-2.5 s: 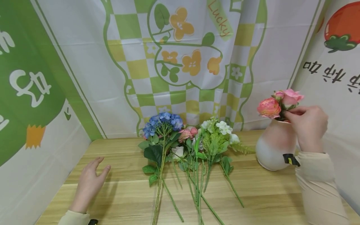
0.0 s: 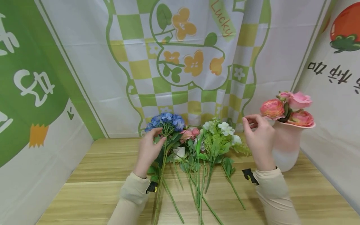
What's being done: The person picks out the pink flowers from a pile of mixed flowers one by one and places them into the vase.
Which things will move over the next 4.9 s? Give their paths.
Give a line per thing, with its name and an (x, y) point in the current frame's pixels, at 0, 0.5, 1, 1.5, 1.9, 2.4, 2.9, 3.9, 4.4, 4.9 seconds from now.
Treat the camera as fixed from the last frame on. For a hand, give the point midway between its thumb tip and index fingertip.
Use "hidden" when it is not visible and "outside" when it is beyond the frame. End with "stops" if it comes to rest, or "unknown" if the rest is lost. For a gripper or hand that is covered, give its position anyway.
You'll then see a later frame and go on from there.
pink tulip: (196, 133) (196, 133) (196, 133) (196, 133) (196, 132) (197, 132) (197, 130) (204, 113) (204, 103) (198, 99)
left hand: (161, 132) (178, 134) (188, 136) (190, 132) (193, 137) (191, 139) (192, 138) (202, 124) (202, 116) (197, 112)
right hand: (238, 118) (232, 121) (229, 122) (228, 123) (227, 124) (228, 124) (230, 123) (234, 121) (232, 121) (225, 119)

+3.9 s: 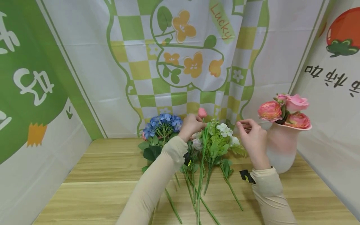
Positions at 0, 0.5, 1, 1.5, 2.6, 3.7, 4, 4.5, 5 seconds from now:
pink tulip: (202, 114) (203, 104) (197, 100) (188, 104) (179, 116) (182, 119) (182, 119) (188, 116) (199, 109)
left hand: (200, 125) (201, 117) (196, 113) (190, 114) (187, 124) (191, 125) (190, 124) (168, 121) (157, 126)
right hand: (232, 122) (231, 122) (224, 120) (215, 119) (198, 129) (196, 132) (197, 131) (202, 127) (213, 120)

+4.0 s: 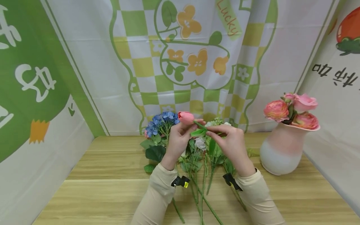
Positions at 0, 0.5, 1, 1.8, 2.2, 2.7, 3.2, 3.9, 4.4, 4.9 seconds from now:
pink tulip: (187, 118) (192, 115) (204, 108) (213, 100) (211, 94) (208, 87) (203, 82) (230, 72) (245, 74) (260, 75)
left hand: (194, 123) (172, 119) (160, 125) (144, 138) (136, 143) (124, 148) (119, 149) (116, 151) (115, 152) (113, 151)
right hand: (201, 130) (207, 126) (218, 119) (230, 107) (231, 102) (230, 94) (230, 86) (251, 84) (262, 88) (274, 92)

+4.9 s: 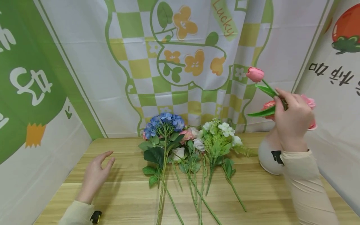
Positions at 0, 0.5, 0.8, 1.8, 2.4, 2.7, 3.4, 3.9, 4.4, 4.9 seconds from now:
pink tulip: (256, 75) (272, 76) (279, 77) (286, 86) (291, 89) (292, 91) (291, 91) (295, 97) (294, 104) (295, 105)
left hand: (110, 154) (105, 154) stops
right hand: (270, 92) (280, 97) (283, 98) (287, 107) (289, 109) (288, 112) (287, 99) (289, 105) (288, 112) (289, 112)

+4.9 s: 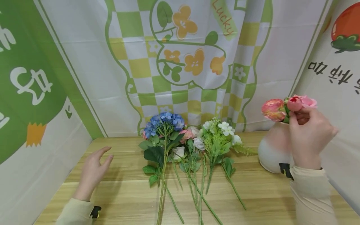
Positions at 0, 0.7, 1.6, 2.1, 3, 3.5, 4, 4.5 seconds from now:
left hand: (110, 149) (141, 139) (170, 136) (185, 137) (186, 138) (187, 133) (184, 135) (185, 137)
right hand: (288, 111) (258, 115) (225, 123) (219, 127) (217, 129) stops

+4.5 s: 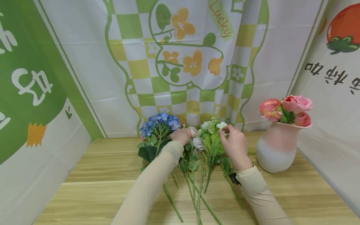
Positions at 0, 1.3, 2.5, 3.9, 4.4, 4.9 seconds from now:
pink peony sprig with bud: hidden (198, 128) (190, 116) (175, 115) (177, 117) (181, 118)
left hand: (184, 137) (192, 133) (181, 125) (171, 129) (176, 129) (178, 131)
right hand: (215, 130) (216, 129) (218, 124) (205, 121) (194, 128) (193, 129)

